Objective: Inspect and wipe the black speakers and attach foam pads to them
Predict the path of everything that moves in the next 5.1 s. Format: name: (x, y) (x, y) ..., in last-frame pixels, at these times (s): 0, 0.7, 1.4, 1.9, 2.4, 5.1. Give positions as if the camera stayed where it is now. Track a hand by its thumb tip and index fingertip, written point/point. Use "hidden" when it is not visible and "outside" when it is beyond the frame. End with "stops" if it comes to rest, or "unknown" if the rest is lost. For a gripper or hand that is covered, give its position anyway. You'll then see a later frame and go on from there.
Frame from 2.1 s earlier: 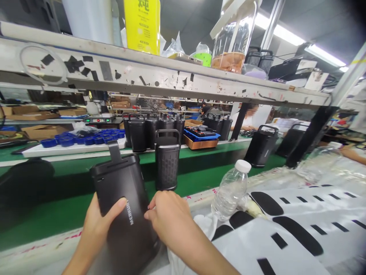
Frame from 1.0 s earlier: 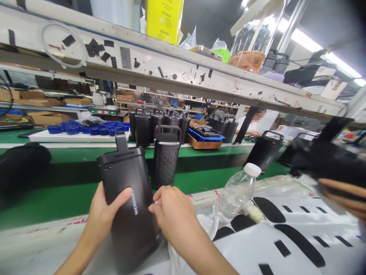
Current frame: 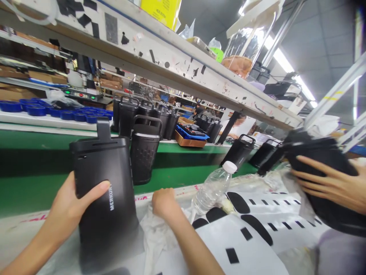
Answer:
left hand: (112, 179)/(101, 171) (106, 188)/(103, 174) (106, 199)/(106, 175) unknown

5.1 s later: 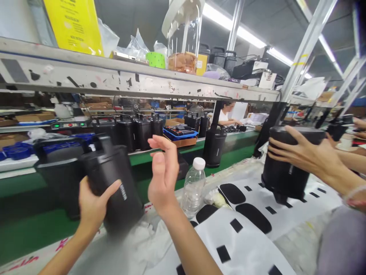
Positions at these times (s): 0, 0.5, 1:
black speaker with handle: (113, 188) (111, 159) (110, 135)
right hand: (154, 153)/(152, 137) (174, 137)/(163, 142) (159, 142)/(153, 148)

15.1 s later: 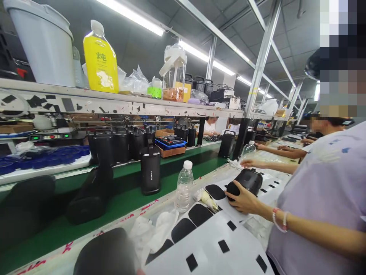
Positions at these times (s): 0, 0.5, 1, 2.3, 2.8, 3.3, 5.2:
black speaker with handle: (108, 256) (78, 260) (93, 203) (99, 223) (88, 213) (114, 209) (120, 195)
right hand: (242, 218)/(224, 210) (252, 217)/(227, 210) (70, 220)/(119, 165) (107, 184)/(117, 173) (87, 213)/(109, 166) (95, 204)/(147, 153) (121, 193)/(123, 155)

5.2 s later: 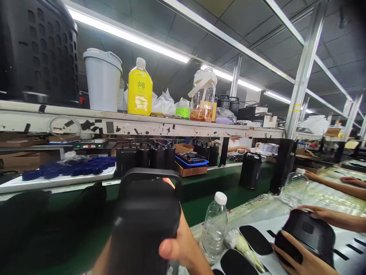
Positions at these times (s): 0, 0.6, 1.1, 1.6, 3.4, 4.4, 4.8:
black speaker with handle: (144, 229) (142, 235) (156, 239) (168, 202) (157, 198) hidden hidden
right hand: (156, 249)/(154, 181) (184, 236)/(175, 183) (165, 209)/(176, 175) (162, 188)/(185, 168) unknown

